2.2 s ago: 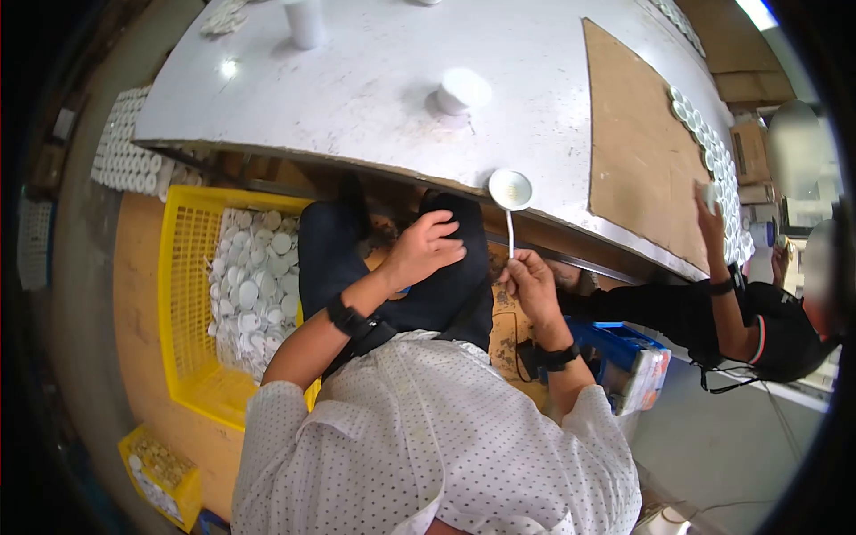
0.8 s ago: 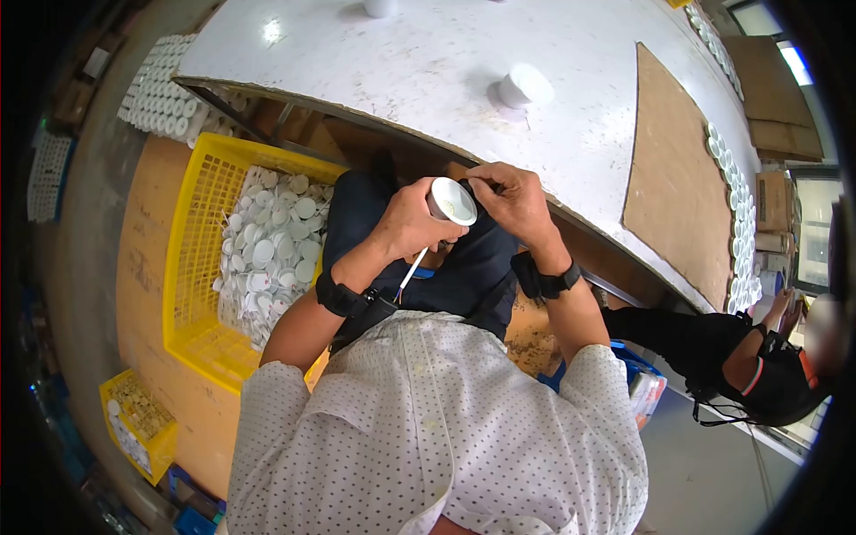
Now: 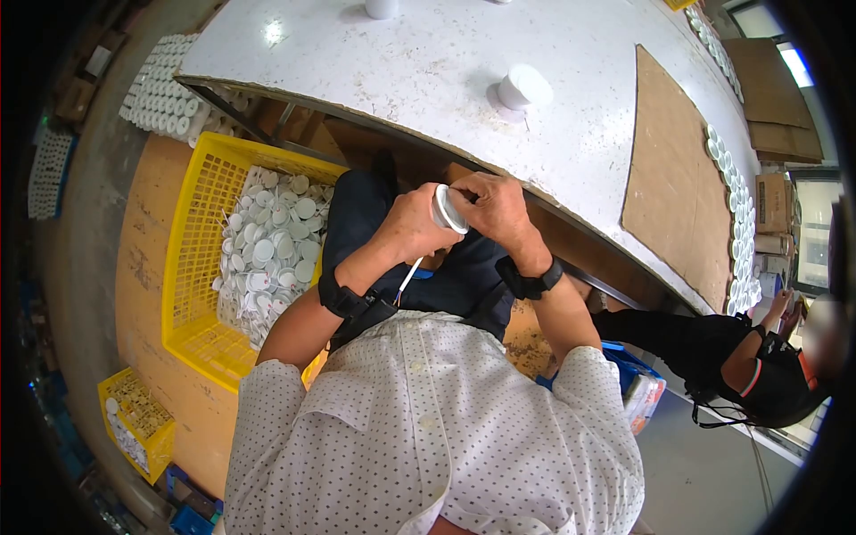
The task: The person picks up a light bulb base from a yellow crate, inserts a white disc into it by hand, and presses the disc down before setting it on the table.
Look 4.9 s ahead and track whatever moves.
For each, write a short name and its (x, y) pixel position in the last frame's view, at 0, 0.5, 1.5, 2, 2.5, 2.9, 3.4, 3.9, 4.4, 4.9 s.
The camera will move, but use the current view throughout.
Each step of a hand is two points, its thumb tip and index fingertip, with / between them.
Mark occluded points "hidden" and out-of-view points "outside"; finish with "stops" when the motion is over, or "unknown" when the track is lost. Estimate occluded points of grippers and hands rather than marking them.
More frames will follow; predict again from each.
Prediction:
white round lamp base with wire: (448, 209) (448, 209) (453, 214) (451, 218) (426, 210) (417, 208) (445, 204) (456, 205) (450, 206) (446, 209)
white diffuser disc: hidden hidden hidden hidden hidden (525, 83) (548, 176) (460, 202) (451, 204) (446, 206)
left hand: (461, 236)/(446, 197) (462, 236)/(447, 197) (460, 240)/(454, 201) (458, 243)/(452, 203) (434, 236)/(424, 197) (430, 234)/(416, 195) (453, 232)/(440, 182) (467, 230)/(455, 178) (456, 215)/(448, 178) (445, 217)/(442, 184)
right hand: (457, 193)/(459, 192) (460, 193)/(459, 190) (632, 219)/(652, 208) (640, 233)/(652, 199) (630, 176)/(627, 169) (548, 91)/(544, 109) (562, 149)/(549, 151) (478, 200)/(469, 194) (461, 201)/(460, 195) (457, 204)/(459, 199)

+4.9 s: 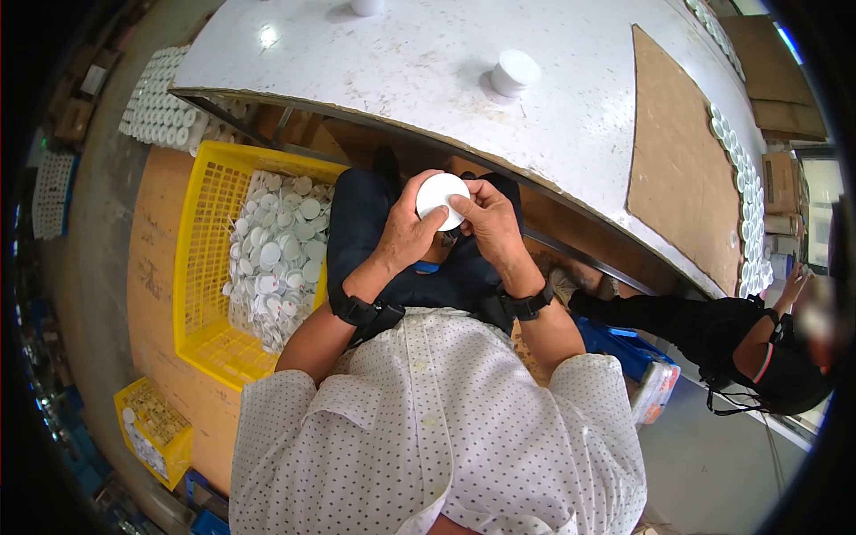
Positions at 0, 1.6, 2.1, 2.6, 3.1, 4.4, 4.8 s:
white round lamp base with wire: hidden hidden (721, 211) (721, 211) (708, 180) (569, 179) (580, 169)
left hand: (442, 210)/(437, 177) (277, 319)/(269, 314) (294, 247)/(300, 253) (353, 221)/(353, 209) (397, 212)/(399, 205) (573, 207)/(564, 173) (575, 199)/(568, 168)
right hand: (453, 196)/(456, 191) (494, 221)/(491, 220) (504, 226)/(501, 224) (683, 189)/(685, 198) (683, 194)/(685, 202) (532, 256)/(527, 248) (604, 235)/(606, 229)

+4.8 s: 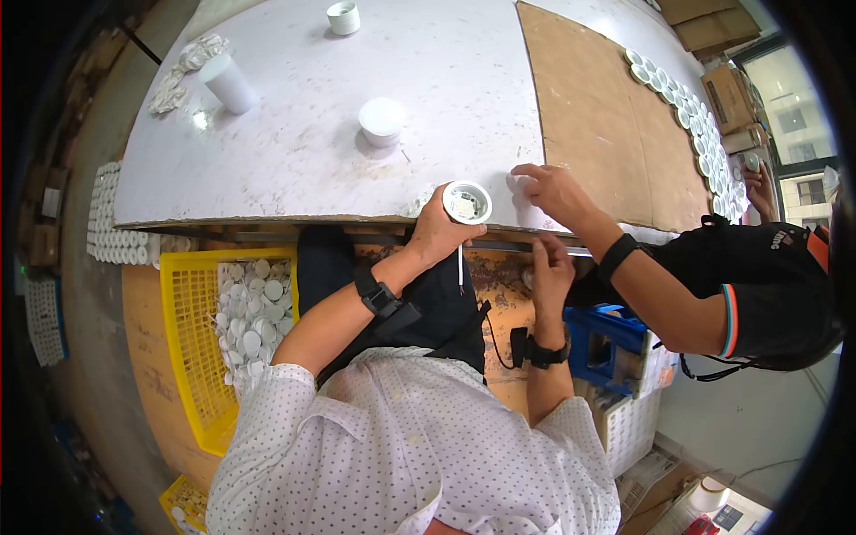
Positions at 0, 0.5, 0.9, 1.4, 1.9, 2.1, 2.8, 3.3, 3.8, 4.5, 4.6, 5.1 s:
white round lamp base with wire: (467, 203) (465, 201) (464, 202) (463, 203) (463, 202) (464, 204) (453, 224) (444, 241) (443, 251) (438, 253) stops
white reflector cup insert: hidden hidden hidden (520, 161) (515, 160) (517, 164) (458, 220) (446, 234) (442, 245) (438, 247) stops
left hand: (482, 226)/(468, 195) (482, 226)/(465, 192) (483, 226)/(465, 192) (483, 227)/(465, 192) (483, 227)/(462, 189) (479, 228)/(462, 190) (475, 247)/(453, 193) (448, 255)/(444, 209) (440, 252)/(444, 218) (430, 253)/(443, 223) stops
right hand: (532, 246)/(535, 237) (552, 209)/(558, 197) (534, 196)/(527, 193) (543, 187)/(554, 176) (512, 180)/(531, 144) (511, 183)/(530, 147) (481, 232)/(489, 191) (464, 240)/(467, 216) (460, 246)/(462, 227) (449, 245)/(456, 220) (448, 245)/(454, 222) (444, 246)/(450, 229)

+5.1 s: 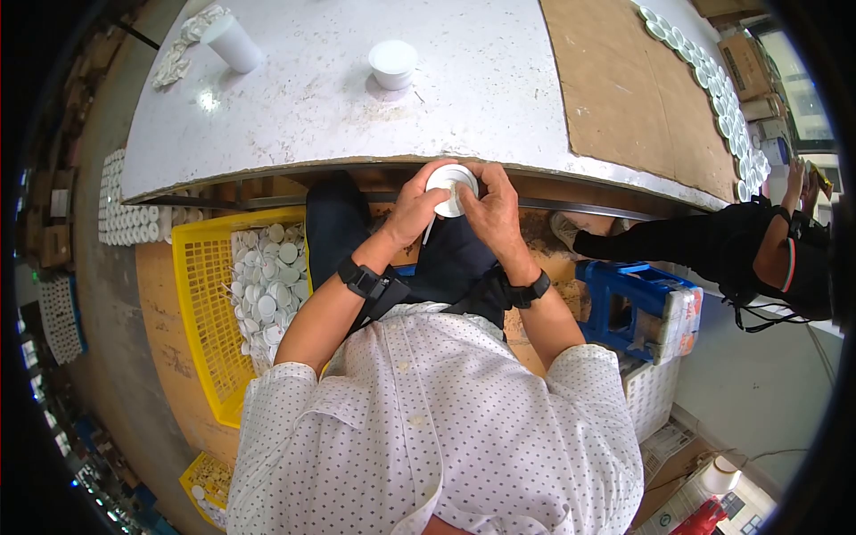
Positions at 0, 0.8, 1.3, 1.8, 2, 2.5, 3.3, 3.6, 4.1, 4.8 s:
white round lamp base with wire: (451, 190) (384, 190) (387, 181) (419, 184) (420, 185) (411, 188) (286, 221) (260, 290) hidden hidden
white reflector cup insert: (451, 190) (384, 189) (387, 181) hidden hidden hidden hidden hidden hidden hidden
white diffuser disc: hidden (393, 58) (460, 114) (420, 180) (421, 182) (412, 185) (285, 219) (260, 289) hidden hidden
left hand: (444, 193)/(456, 166) (397, 217)/(379, 166) (400, 208)/(382, 161) (429, 202)/(419, 158) (427, 192)/(420, 159) (408, 181)/(412, 160) (294, 229)/(274, 208) (263, 289)/(252, 283) (278, 251)/(282, 247) (343, 213)/(348, 211)
right hand: (462, 186)/(468, 169) (408, 53)/(425, 66) (458, 101)/(457, 105) (457, 201)/(443, 180) (453, 206)/(435, 182) (442, 211)/(420, 188) (430, 131)/(451, 83) (410, 103)/(443, 54) (443, 125)/(463, 86) (456, 134)/(450, 126)

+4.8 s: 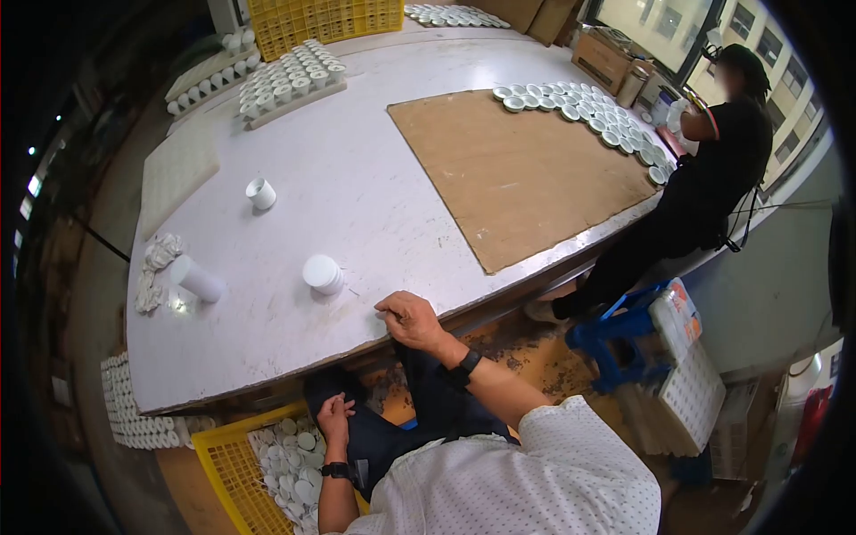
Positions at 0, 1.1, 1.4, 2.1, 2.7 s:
right hand: (390, 311)/(383, 307) (386, 316)/(382, 309) (385, 316)/(382, 311) (405, 298)/(400, 291) (575, 202)/(579, 204)

